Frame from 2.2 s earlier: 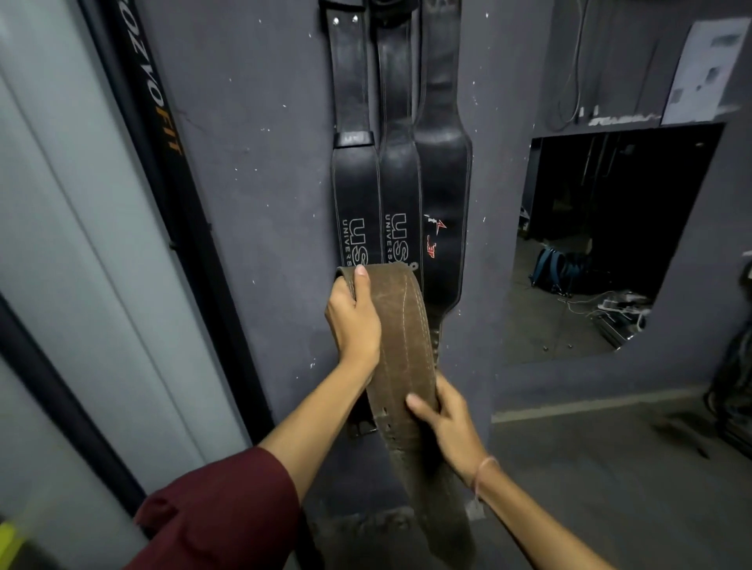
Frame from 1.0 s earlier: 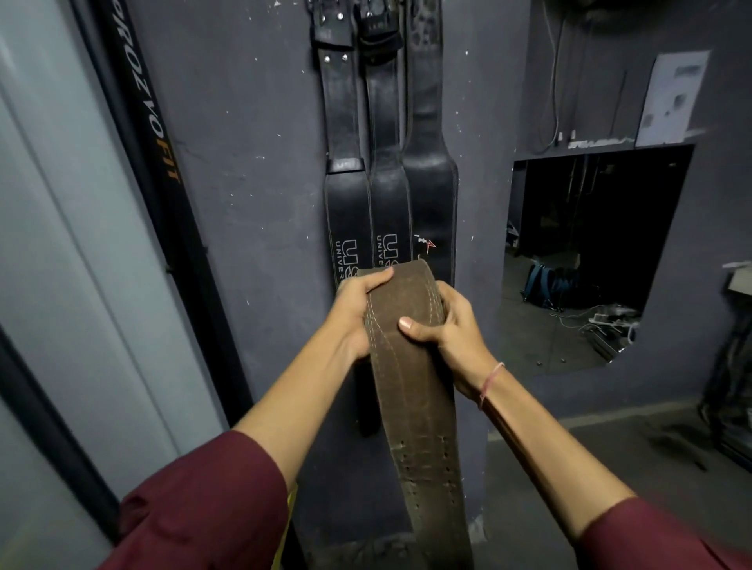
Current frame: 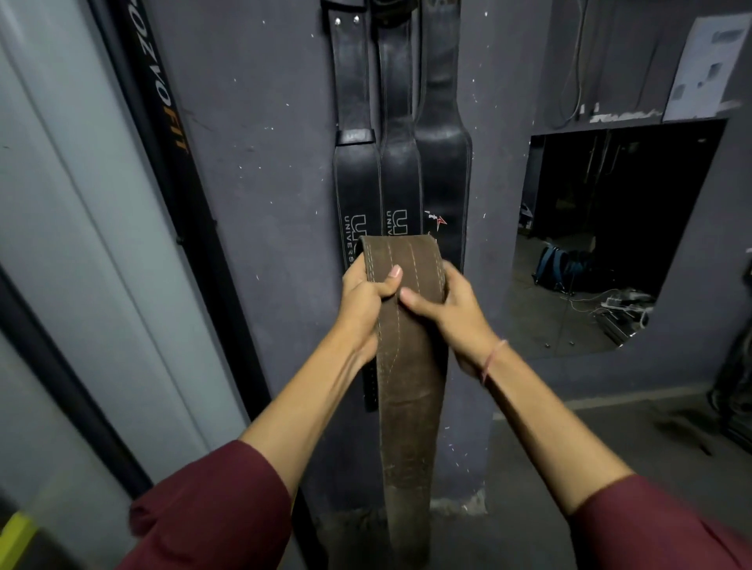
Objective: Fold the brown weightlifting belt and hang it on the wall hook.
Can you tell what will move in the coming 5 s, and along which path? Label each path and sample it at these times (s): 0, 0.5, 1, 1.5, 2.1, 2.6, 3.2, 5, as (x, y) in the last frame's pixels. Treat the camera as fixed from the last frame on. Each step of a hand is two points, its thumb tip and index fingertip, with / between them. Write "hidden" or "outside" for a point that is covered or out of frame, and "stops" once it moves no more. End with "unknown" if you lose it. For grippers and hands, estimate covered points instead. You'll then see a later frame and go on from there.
brown weightlifting belt: (410, 364) (419, 378) (416, 353) (402, 331) (400, 343) (400, 351) (356, 341) (337, 228)
left hand: (401, 280)/(403, 256) (392, 262)/(403, 263) (375, 241)/(402, 252) (383, 211)/(373, 218) (377, 237)/(363, 237) (358, 223)/(360, 236) (332, 214)/(343, 230) (322, 169)/(331, 172)
right hand: (401, 295)/(409, 272) (408, 299)/(415, 281) (401, 284)/(408, 260) (399, 351)/(401, 330) (397, 244)/(404, 245) (396, 256)/(403, 252) (366, 226)/(371, 226) (332, 140)/(338, 140)

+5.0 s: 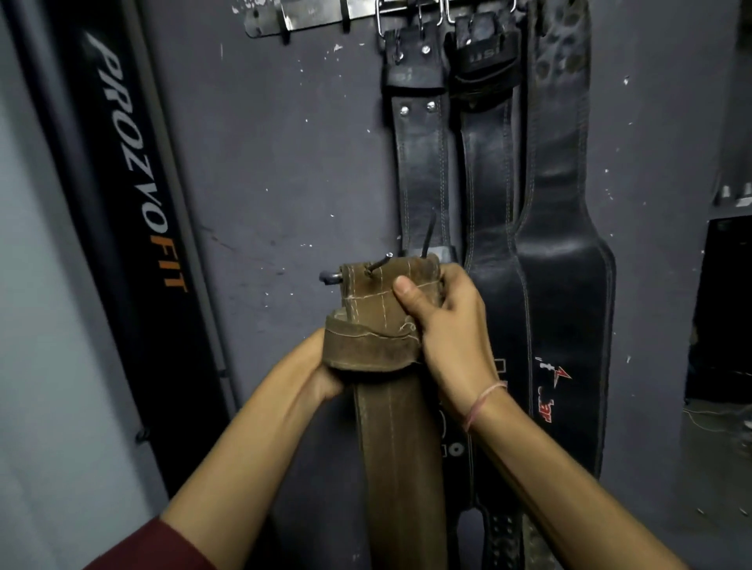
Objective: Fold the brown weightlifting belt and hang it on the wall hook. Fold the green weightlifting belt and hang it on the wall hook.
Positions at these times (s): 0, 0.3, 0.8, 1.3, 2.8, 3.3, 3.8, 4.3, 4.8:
brown weightlifting belt: (399, 429) (400, 386) (384, 272) (353, 216) (361, 248) stops
left hand: (374, 314)/(389, 325) (325, 212)/(364, 232) (297, 93)/(333, 122) outside/(289, 14) outside outside outside outside outside
right hand: (393, 278)/(403, 276) (372, 241)/(392, 244) (404, 79)/(381, 100) outside/(377, 2) outside outside outside outside outside

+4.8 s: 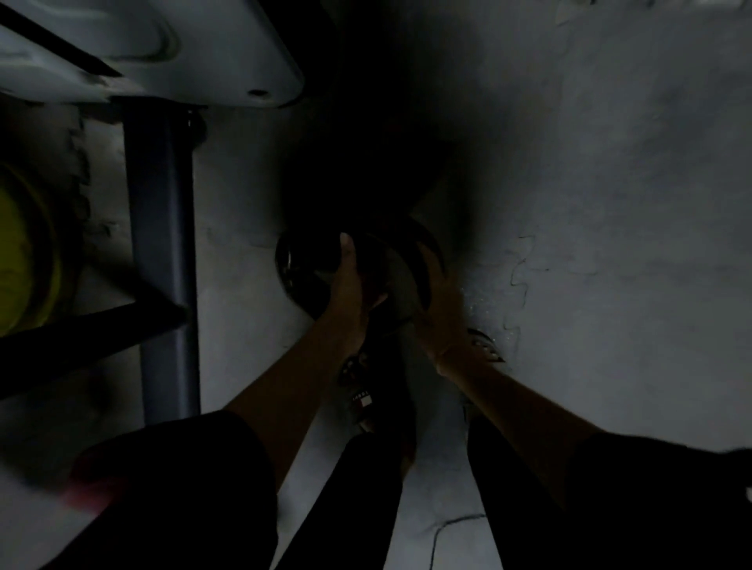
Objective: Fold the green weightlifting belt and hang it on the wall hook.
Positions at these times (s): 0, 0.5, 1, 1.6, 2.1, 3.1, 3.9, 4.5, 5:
green weightlifting belt: (394, 264) (560, 264) hidden hidden hidden hidden hidden hidden hidden
left hand: (351, 229)/(367, 253) (454, 234)/(458, 203) unknown
right hand: (408, 284)/(422, 242) (515, 256)/(541, 252) unknown

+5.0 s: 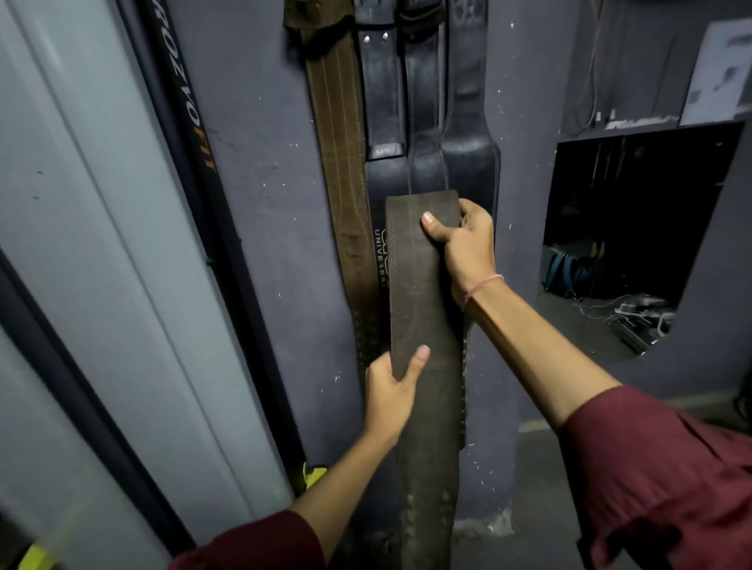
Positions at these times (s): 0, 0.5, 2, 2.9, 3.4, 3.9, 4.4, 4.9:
green weightlifting belt: (425, 347) (410, 369) (425, 379) (406, 369) (421, 362) (443, 372) (453, 361) (414, 330)
left hand: (425, 346)/(425, 351) (389, 248)/(389, 238) (392, 247)/(382, 252) (373, 237)/(372, 232) (382, 214)/(360, 235) (430, 240)/(432, 269) (409, 236)/(420, 254) (363, 211)/(377, 208)
right hand: (422, 220)/(428, 214) (402, 298)/(410, 268) (419, 264)/(430, 255) (405, 246)/(395, 257) (424, 255)/(410, 257) (406, 262)/(390, 268) (429, 256)/(391, 266) (436, 223)/(416, 235)

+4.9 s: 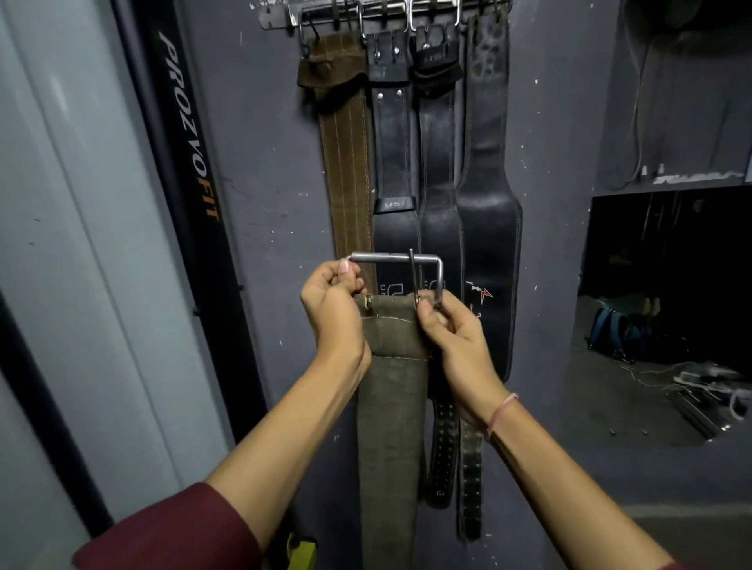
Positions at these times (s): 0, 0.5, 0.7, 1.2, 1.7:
green weightlifting belt: (391, 423) (335, 297) (320, 236) (318, 166) (312, 171)
left hand: (349, 275)/(361, 274) (278, 187)/(301, 211) (250, 114)/(274, 146) (238, 15)/(260, 48) (252, 20)/(271, 53)
right hand: (425, 296)/(405, 305) (357, 183)/(344, 202) (334, 105)/(318, 124) (305, 2)/(300, 27) (315, 9)/(315, 28)

